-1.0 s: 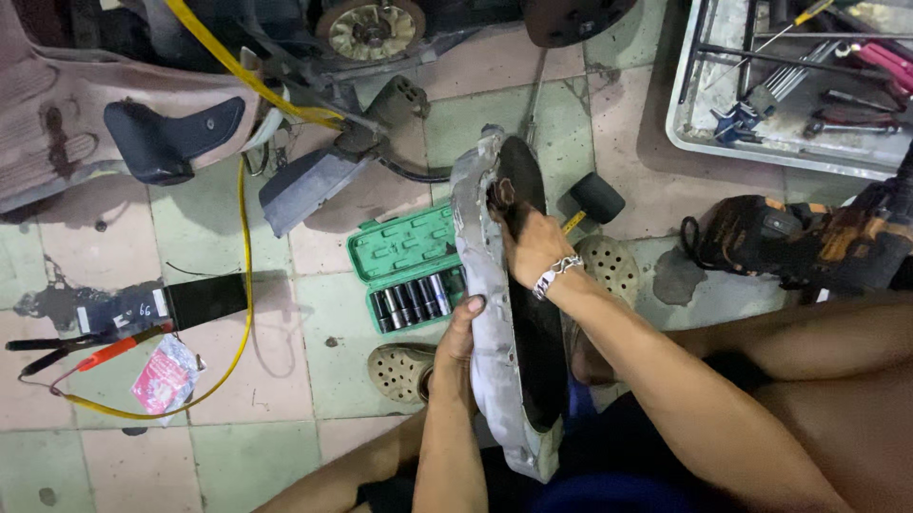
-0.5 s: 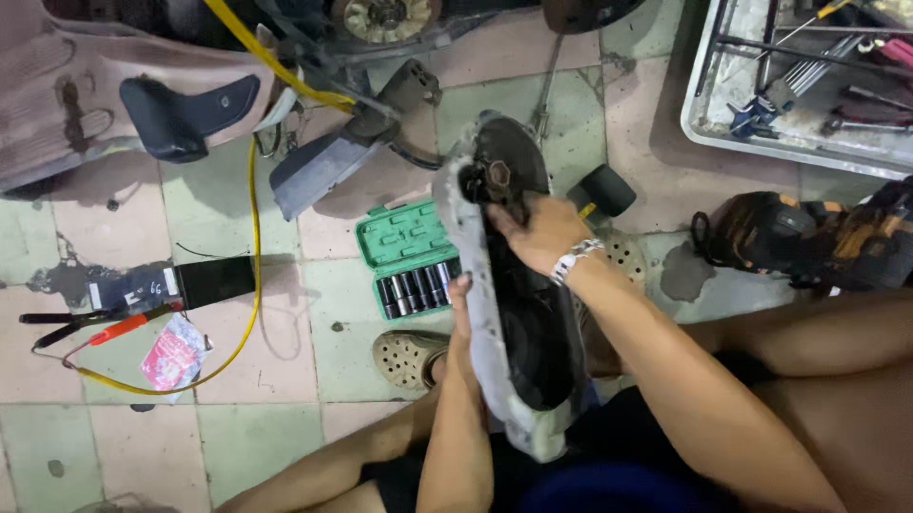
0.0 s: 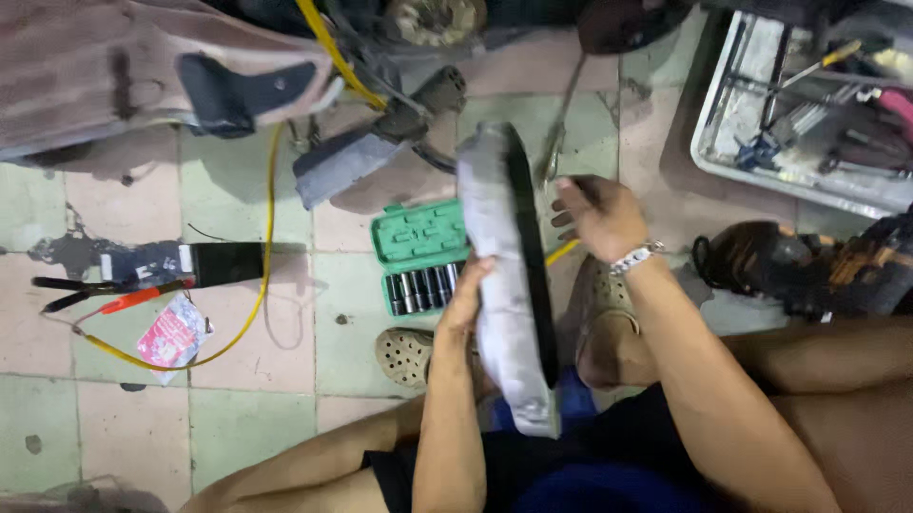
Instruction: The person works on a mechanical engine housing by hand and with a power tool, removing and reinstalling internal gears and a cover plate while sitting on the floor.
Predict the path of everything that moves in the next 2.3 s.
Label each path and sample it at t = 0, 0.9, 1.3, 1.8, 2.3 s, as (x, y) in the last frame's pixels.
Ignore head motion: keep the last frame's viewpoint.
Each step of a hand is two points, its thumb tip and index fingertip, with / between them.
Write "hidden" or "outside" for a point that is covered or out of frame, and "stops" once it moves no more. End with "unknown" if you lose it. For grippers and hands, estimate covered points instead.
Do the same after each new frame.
left hand: (475, 258)/(493, 245) (534, 307)/(525, 207) (537, 304)/(519, 223) (532, 305)/(515, 208) (535, 302)/(510, 207)
right hand: (557, 194)/(563, 194) (574, 208)/(577, 221) (810, 24)/(784, 19) outside (647, 126)/(630, 125)

